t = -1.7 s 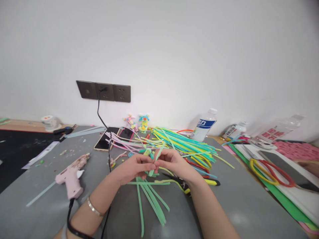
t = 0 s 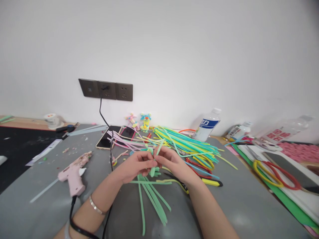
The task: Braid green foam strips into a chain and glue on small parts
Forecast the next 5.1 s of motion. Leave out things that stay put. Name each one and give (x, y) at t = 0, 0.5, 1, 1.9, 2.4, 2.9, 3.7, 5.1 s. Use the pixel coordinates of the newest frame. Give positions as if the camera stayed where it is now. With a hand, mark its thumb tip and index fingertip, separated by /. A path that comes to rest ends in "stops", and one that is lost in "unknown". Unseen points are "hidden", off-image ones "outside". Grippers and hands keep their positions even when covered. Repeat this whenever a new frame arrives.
light green pipe cleaner braid: (154, 158) (153, 156) (151, 154) (151, 153) (152, 152) (156, 152) (155, 153) (155, 156)
left hand: (159, 162)/(150, 166) (156, 154)/(150, 160) (151, 148)/(148, 154) (150, 149)/(147, 152) (152, 150)/(148, 155) (157, 161)/(155, 147) (154, 157)/(153, 160) (156, 156)/(154, 155)
right hand: (154, 156)/(154, 159) (155, 154)/(156, 156) (155, 153)/(150, 154) (154, 156)/(152, 158) (156, 151)/(155, 153) (160, 145)/(161, 152) (156, 148)/(159, 152) (154, 149)/(160, 154)

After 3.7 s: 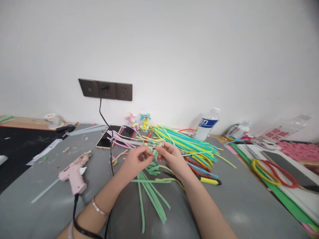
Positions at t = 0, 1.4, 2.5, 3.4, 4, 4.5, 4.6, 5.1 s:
light green pipe cleaner braid: (155, 153) (154, 155) (152, 155) (148, 152) (150, 151) stops
left hand: (153, 156)/(153, 159) (156, 155)/(154, 155) (153, 152)/(151, 154) (149, 146)/(145, 143) (151, 148)/(147, 147) (150, 147)/(147, 144) stops
right hand: (156, 147)/(159, 151) (153, 148)/(159, 153) (154, 152)/(155, 157) (150, 157)/(152, 157) (153, 153)/(156, 148) (153, 153)/(156, 149) (153, 153)/(157, 147) (156, 150)/(159, 145)

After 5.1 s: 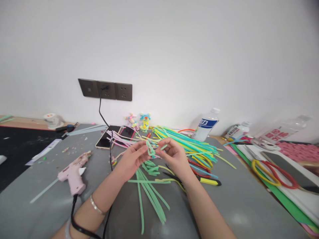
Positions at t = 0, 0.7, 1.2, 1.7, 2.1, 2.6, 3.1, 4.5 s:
light green pipe cleaner braid: (152, 151) (158, 153) (157, 152) (157, 152) (153, 151) (154, 153) (153, 151) (148, 151)
left hand: (150, 147)/(149, 143) (157, 160)/(157, 157) (155, 159)/(158, 157) (154, 157)/(156, 158) (153, 154)/(153, 156) (157, 156)/(154, 158) (155, 153)/(151, 155) (151, 148)/(145, 156)
right hand: (156, 150)/(159, 145) (159, 147)/(161, 137) (159, 146)/(160, 137) (159, 145)/(158, 140) (158, 148)/(153, 138) (157, 151)/(151, 152) (156, 151)/(154, 154) (153, 154)/(147, 153)

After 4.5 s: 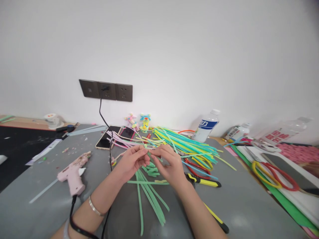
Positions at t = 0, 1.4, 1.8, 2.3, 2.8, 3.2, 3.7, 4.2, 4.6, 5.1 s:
light green pipe cleaner braid: (148, 152) (147, 151) (147, 151) (153, 152) (155, 156) (155, 154) (153, 154) stops
left hand: (151, 149)/(145, 156) (147, 147)/(143, 150) (146, 146)/(140, 148) (151, 150)/(151, 149) (154, 155)/(159, 163) (156, 155)/(157, 164) (157, 158)/(157, 160) (153, 153)/(155, 161) (149, 147)/(154, 153) (153, 153)/(156, 158)
right hand: (152, 155)/(147, 154) (149, 159)/(147, 157) (148, 158)/(147, 159) (157, 151)/(158, 152) (158, 150)/(158, 155) (157, 148)/(159, 152) (152, 151)/(158, 155) (154, 149)/(153, 153) (155, 148)/(159, 156) (157, 147)/(159, 155)

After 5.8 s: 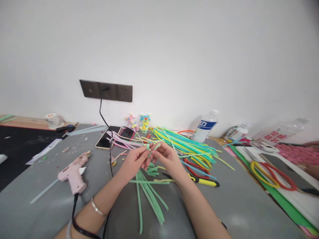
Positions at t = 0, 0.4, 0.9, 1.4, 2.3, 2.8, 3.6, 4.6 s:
left hand: (152, 150)/(157, 150) (154, 153)/(145, 137) (153, 152)/(154, 146) (154, 153)/(155, 156) (151, 155)/(154, 160) (150, 156)/(154, 158) (152, 155)/(153, 161) (152, 156)/(148, 166)
right hand: (151, 151)/(152, 152) (153, 153)/(150, 149) (154, 152)/(154, 154) (157, 148)/(157, 151) stops

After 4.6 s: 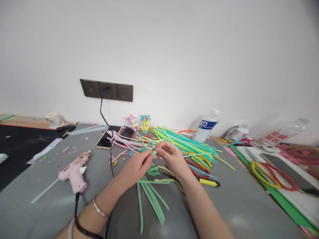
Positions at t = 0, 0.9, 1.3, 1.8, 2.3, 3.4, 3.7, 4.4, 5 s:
left hand: (153, 155)/(149, 166) (152, 148)/(153, 157) (151, 150)/(152, 148) (150, 150)/(149, 149) (151, 152)/(148, 153) (155, 159)/(152, 157) (156, 163)/(152, 163) (155, 155)/(154, 155) (154, 156)/(151, 160)
right hand: (156, 148)/(158, 151) (156, 148)/(156, 150) (153, 153)/(151, 153) (153, 154)/(151, 158) (152, 156)/(153, 159) (152, 160)/(156, 158) (153, 166)/(150, 155) (154, 152)/(155, 152) (153, 151)/(153, 154)

